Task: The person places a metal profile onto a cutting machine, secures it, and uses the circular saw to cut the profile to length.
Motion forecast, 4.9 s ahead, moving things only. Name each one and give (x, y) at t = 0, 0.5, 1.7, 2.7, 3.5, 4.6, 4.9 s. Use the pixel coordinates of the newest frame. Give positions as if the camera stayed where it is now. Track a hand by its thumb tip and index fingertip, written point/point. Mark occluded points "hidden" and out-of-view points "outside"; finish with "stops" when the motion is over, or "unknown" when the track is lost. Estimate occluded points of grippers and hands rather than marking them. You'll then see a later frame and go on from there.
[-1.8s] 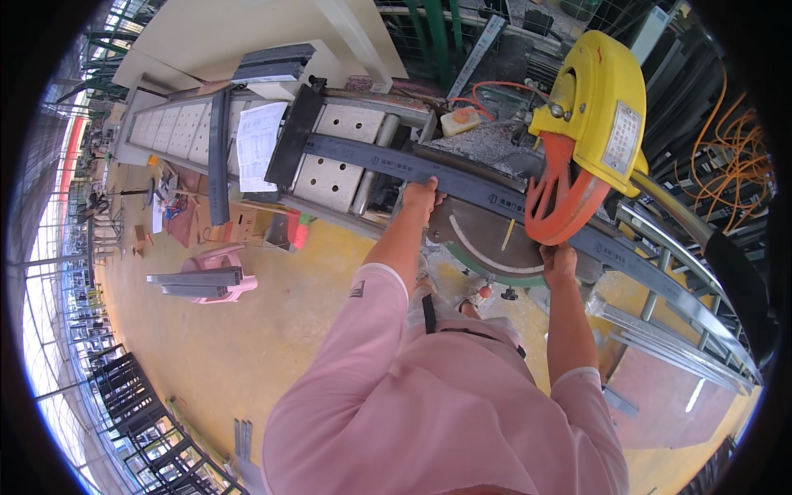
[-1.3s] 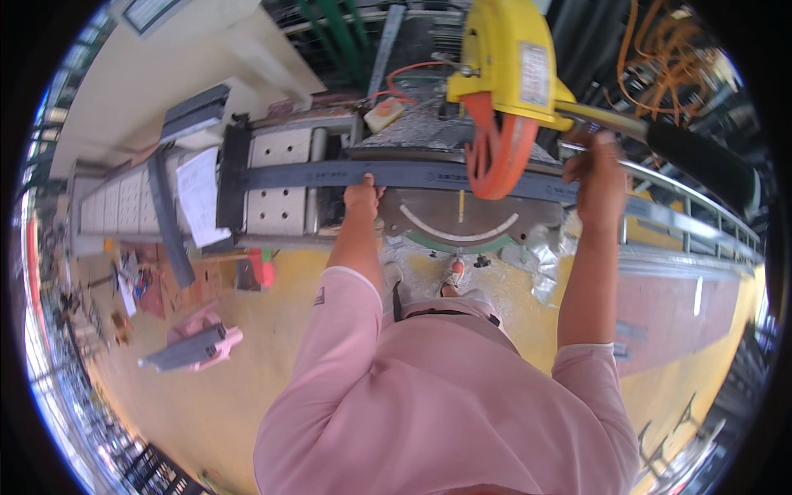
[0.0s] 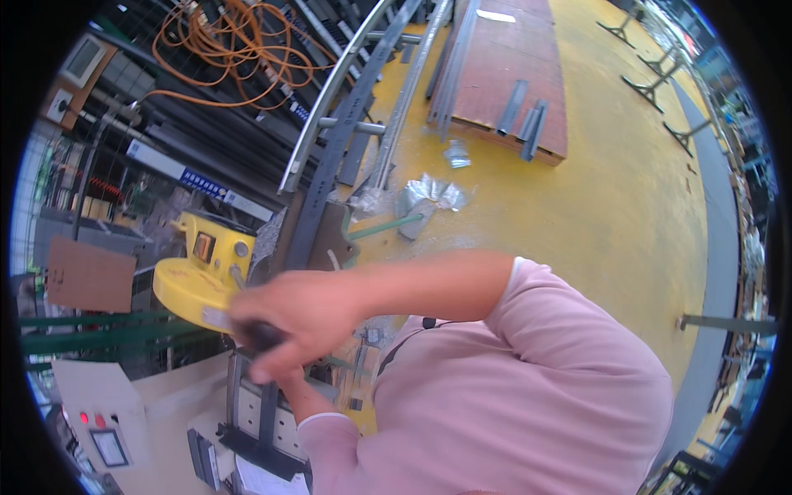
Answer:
long dark grey metal profile: (322, 186) (311, 159) (310, 286) (307, 266) stops
short grey metal profile: hidden (314, 444) outside outside outside outside hidden
left hand: (274, 363)/(278, 356) (323, 424)/(322, 424) outside outside outside outside outside
right hand: (269, 369)/(267, 337) (267, 211)/(260, 203) (315, 329)/(322, 332) outside/(286, 485) outside (405, 349)/(411, 345) (376, 261)/(378, 262)

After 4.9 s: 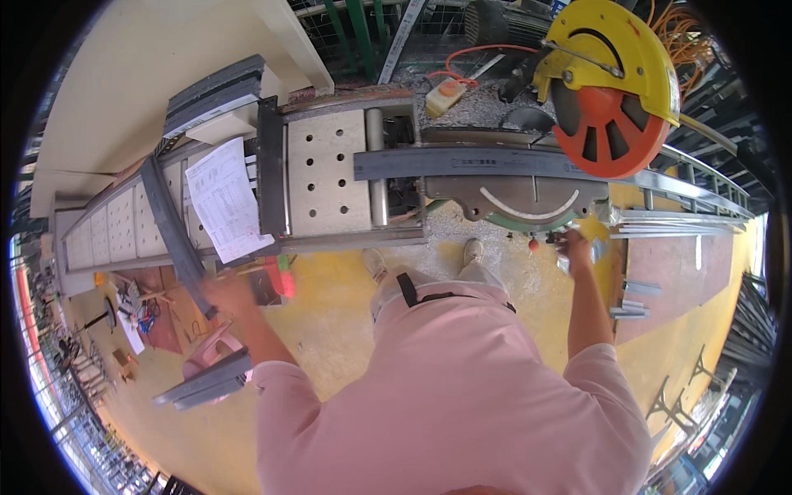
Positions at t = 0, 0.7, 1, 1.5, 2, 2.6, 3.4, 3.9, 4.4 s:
yellow circular saw head with orange guard: (610, 84) (610, 84) (610, 84) (610, 84) (621, 95) (582, 146) (646, 127) (608, 81) (608, 81)
long dark grey metal profile: (575, 165) (599, 167) (583, 165) (553, 157) (566, 162) (513, 151) (601, 173) (654, 183) (612, 172)
short grey metal profile: hidden hidden hidden hidden hidden hidden hidden (333, 243) (204, 319)
left hand: (230, 269)/(208, 272) (458, 163)/(463, 175) (433, 161)/(439, 170) (446, 157)/(450, 169) (450, 152)/(453, 161) (450, 151)/(456, 167) (454, 157)/(448, 157) (361, 247)/(351, 240) (203, 328)/(200, 325)
right hand: (568, 228)/(561, 228) (593, 174)/(587, 176) (577, 170)/(571, 170) (570, 163)/(566, 163) (743, 160)/(736, 149) (614, 280)/(610, 301) (753, 238)/(737, 217) (638, 169)/(632, 162) (582, 168)/(578, 169)

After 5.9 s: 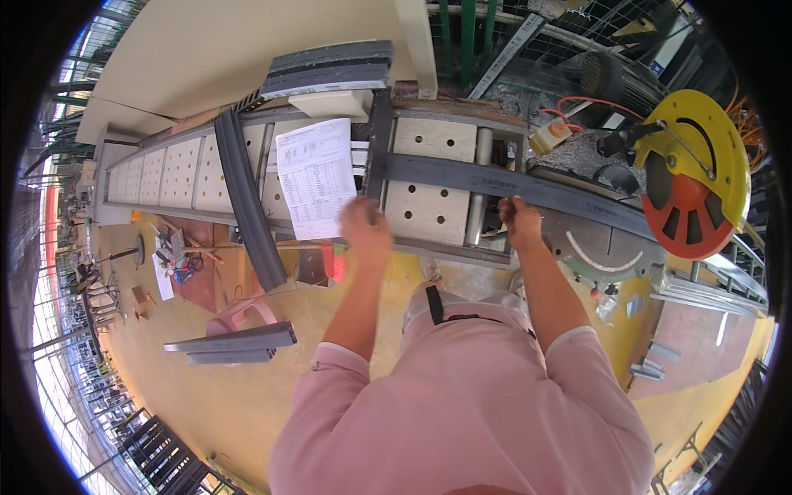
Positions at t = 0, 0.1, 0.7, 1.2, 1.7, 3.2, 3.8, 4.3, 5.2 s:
yellow circular saw head with orange guard: (693, 171) (693, 171) (693, 171) (693, 171) (693, 171) (723, 216) (693, 174) stops
long dark grey metal profile: (613, 214) (620, 218) (635, 222) (640, 222) (641, 224) (626, 239) (689, 260) (689, 260) hidden
stack of short grey metal profiles: (245, 200) (245, 200) (245, 200) (245, 200) (245, 200) (245, 200) (245, 200) (241, 197) (217, 205)
short grey metal profile: hidden hidden hidden hidden hidden hidden (376, 213) (245, 187) hidden
left hand: (377, 214)/(372, 202) (449, 220)/(447, 209) (535, 189)/(535, 198) (535, 192)/(535, 200) (536, 188)/(532, 196) (530, 200)/(531, 203) (457, 265)/(455, 256) (256, 215)/(254, 210) (270, 270)/(260, 250)

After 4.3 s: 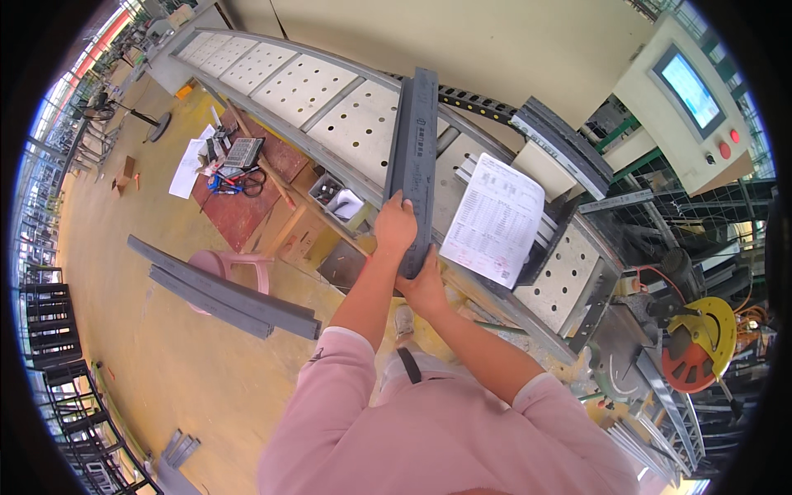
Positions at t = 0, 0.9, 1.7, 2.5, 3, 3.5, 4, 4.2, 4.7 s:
stack of short grey metal profiles: (408, 173) (406, 165) (177, 447) (187, 486) (169, 488) (135, 463) (150, 442) (158, 436) (161, 440)
left hand: (409, 202)/(399, 193) (412, 270)/(388, 238) outside/(197, 470) (191, 491)/(189, 483) outside/(176, 494) (149, 476)/(153, 471) (155, 457)/(157, 456) (149, 453)/(151, 451) (137, 436)/(138, 433)
right hand: (395, 275)/(438, 245) (408, 309)/(418, 276) (298, 436)/(267, 408) (187, 471)/(177, 456) (151, 469)/(153, 468) (135, 460)/(137, 456) (153, 439)/(150, 434) (163, 433)/(158, 427) (158, 423)/(156, 424)

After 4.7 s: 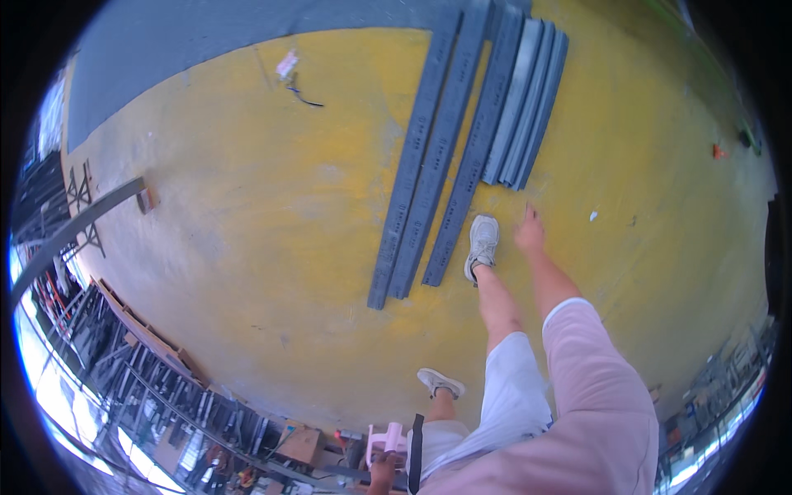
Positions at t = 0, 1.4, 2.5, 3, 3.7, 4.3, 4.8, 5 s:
left hand: (393, 455)/(395, 452) (381, 462)/(382, 462) (322, 460)/(326, 460) (322, 467)/(324, 465) (318, 462)/(317, 462) (318, 469)/(317, 467) (312, 460)/(311, 460) (311, 465)/(310, 464)
right hand: (517, 227)/(531, 201) (247, 397)/(248, 396) (258, 422)/(258, 419) (269, 461)/(269, 458) (281, 479)/(282, 477) outside stops

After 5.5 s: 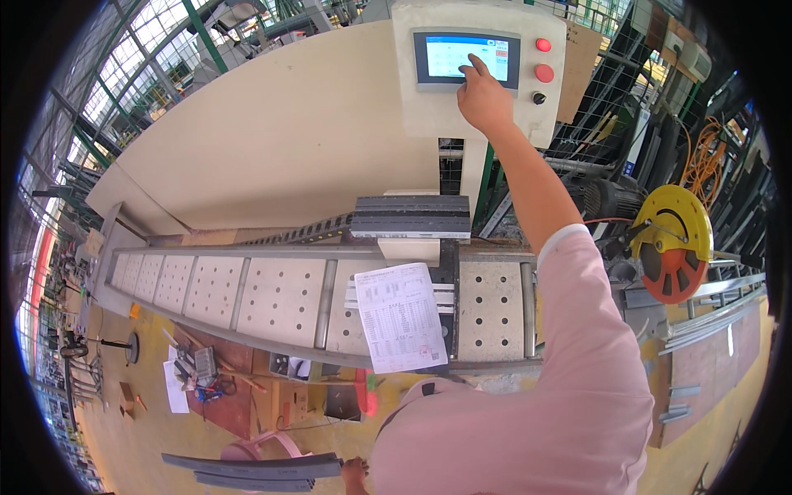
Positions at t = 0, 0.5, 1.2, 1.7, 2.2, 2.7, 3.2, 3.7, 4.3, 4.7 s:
right hand: (465, 85)/(462, 69) (446, 90)/(439, 75) (445, 92)/(441, 78) (437, 89)/(432, 74) (441, 96)/(435, 82) (473, 103)/(468, 90) (466, 102)/(465, 88) (475, 101)/(471, 87) (475, 103)/(473, 91) (469, 106)/(467, 92)

